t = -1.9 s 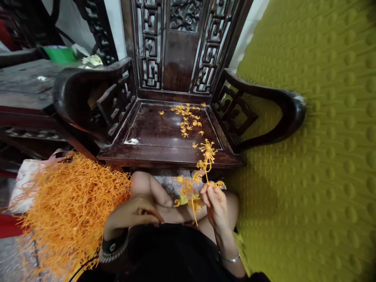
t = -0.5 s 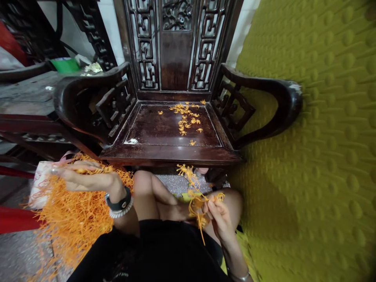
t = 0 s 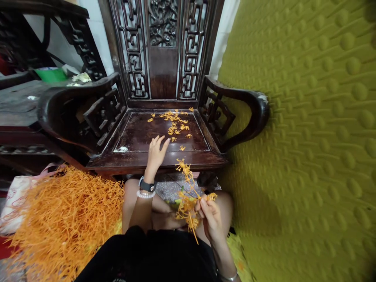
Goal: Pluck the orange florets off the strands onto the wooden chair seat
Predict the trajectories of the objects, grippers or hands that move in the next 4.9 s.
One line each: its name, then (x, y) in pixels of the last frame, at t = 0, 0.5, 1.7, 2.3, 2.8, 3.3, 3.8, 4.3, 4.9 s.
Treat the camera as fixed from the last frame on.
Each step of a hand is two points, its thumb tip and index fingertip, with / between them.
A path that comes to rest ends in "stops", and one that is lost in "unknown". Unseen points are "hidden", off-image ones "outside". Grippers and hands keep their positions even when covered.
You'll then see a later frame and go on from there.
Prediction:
orange floret strand: (191, 197) (182, 199) (189, 186) (181, 196) (173, 182) (190, 185) (185, 185) (213, 188) (202, 191)
left hand: (168, 139)/(167, 137) (169, 153)/(177, 176) (171, 129)/(167, 119) (187, 169)/(189, 173) (166, 152)/(169, 158) (186, 180)/(186, 180) (175, 167)/(178, 175) (164, 125)/(157, 116) (190, 183)/(194, 184)
right hand: (202, 198)/(197, 210) (189, 195)/(187, 207) (193, 187)/(185, 183) (182, 188)/(175, 189) (179, 186)/(170, 182) (185, 188)/(178, 189) (180, 195)/(172, 190) (225, 191)/(215, 194) (217, 182)/(208, 169)

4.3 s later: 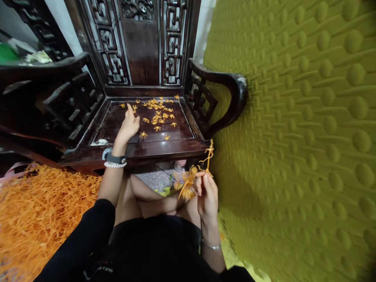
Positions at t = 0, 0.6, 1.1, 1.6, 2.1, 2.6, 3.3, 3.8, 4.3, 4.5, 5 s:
orange floret strand: (195, 174) (184, 178) (184, 214) (166, 214) (129, 225) (125, 235) (162, 182) (179, 178) (162, 200) (156, 204) (157, 236)
left hand: (144, 114)/(137, 104) (172, 171)/(177, 172) (166, 191)/(170, 192) (170, 234)/(158, 193) (129, 199)/(131, 201) (109, 194)/(111, 208) (158, 134)/(155, 153) (123, 94)/(123, 111) (157, 151)/(160, 147) (144, 185)/(148, 197) (130, 169)/(141, 175)
right hand: (206, 176)/(197, 179) (197, 169)/(190, 157) (196, 197)/(192, 169) (159, 207)/(159, 196) (130, 228)/(134, 232) (133, 236)/(133, 246) (169, 191)/(157, 194) (188, 173)/(178, 177) (176, 184)/(169, 188) (162, 203)/(156, 207) (163, 236)/(157, 248)

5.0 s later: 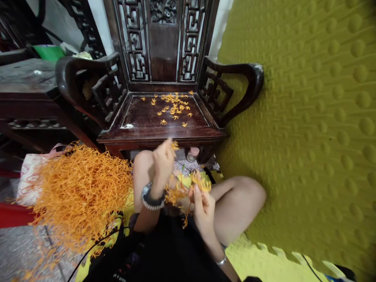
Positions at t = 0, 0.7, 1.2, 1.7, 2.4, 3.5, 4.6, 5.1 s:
orange floret strand: (187, 191) (194, 162) (202, 141) (181, 159) (196, 147) (187, 155) (208, 143) (198, 167)
left hand: (164, 138)/(170, 146) (183, 107)/(175, 100) (199, 140)/(196, 137) (148, 105)/(155, 122) (194, 116)/(196, 119) (147, 90)/(155, 104) unknown
right hand: (193, 189)/(187, 201) (202, 154)/(194, 159) (199, 153)/(196, 150) (187, 153)/(192, 169) (218, 137)/(208, 141) (199, 161)/(188, 161) (233, 135)/(226, 127) (220, 147)/(221, 142)

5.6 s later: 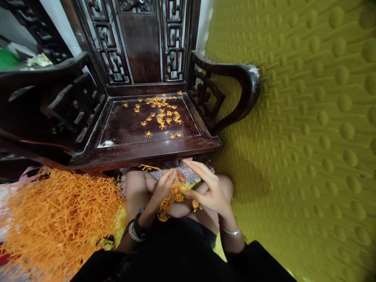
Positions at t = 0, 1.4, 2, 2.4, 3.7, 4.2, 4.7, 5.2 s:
orange floret strand: (175, 192) (173, 208) (185, 219) (193, 195) (191, 196) (171, 201) (173, 205) (191, 187)
left hand: (175, 171)/(180, 178) (167, 172)/(160, 188) (91, 138)/(111, 155) (166, 107)/(159, 99) (205, 195)/(214, 182) (149, 159)/(159, 170) (152, 124)/(148, 123) (173, 154)/(183, 147)
right hand: (188, 193)/(187, 164) (172, 194)/(182, 207) (196, 214)/(201, 229) (212, 189)/(210, 205) (197, 185)/(192, 190) (170, 193)/(183, 206) (179, 193)/(175, 198) (197, 174)/(191, 171)

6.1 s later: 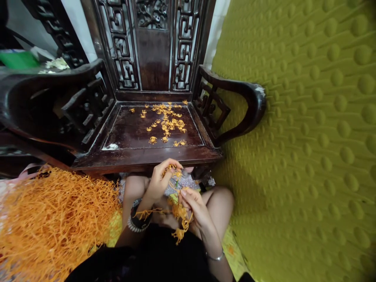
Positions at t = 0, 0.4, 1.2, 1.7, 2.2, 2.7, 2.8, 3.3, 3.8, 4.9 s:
orange floret strand: (179, 205) (193, 205) (158, 210) (186, 200) (197, 185) (198, 197) (196, 185) (181, 194) (169, 196) (187, 197)
left hand: (176, 166)/(180, 168) (195, 190)/(192, 193) (118, 134)/(129, 142) (157, 108)/(157, 111) (182, 157)/(192, 151) (197, 178)/(198, 179) (193, 174)/(191, 178) (181, 168)/(181, 174) (157, 159)/(160, 162) (103, 137)/(115, 137)
right hand: (182, 188)/(181, 201) (201, 190)/(201, 204) (159, 201)/(155, 213) (200, 186)/(190, 183) (209, 184)/(203, 171) (202, 178)/(201, 169) (201, 176)/(200, 172) (184, 184)/(185, 170) (170, 193)/(171, 203) (195, 198)/(187, 193)

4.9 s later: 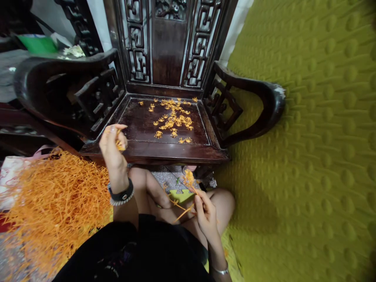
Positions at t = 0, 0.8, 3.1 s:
orange floret strand: (187, 196) (207, 216) (179, 184)
left hand: (111, 126)/(123, 128) (202, 190)/(227, 160) unknown
right hand: (195, 198)/(188, 192) (214, 202)/(202, 195) (200, 191)/(193, 182)

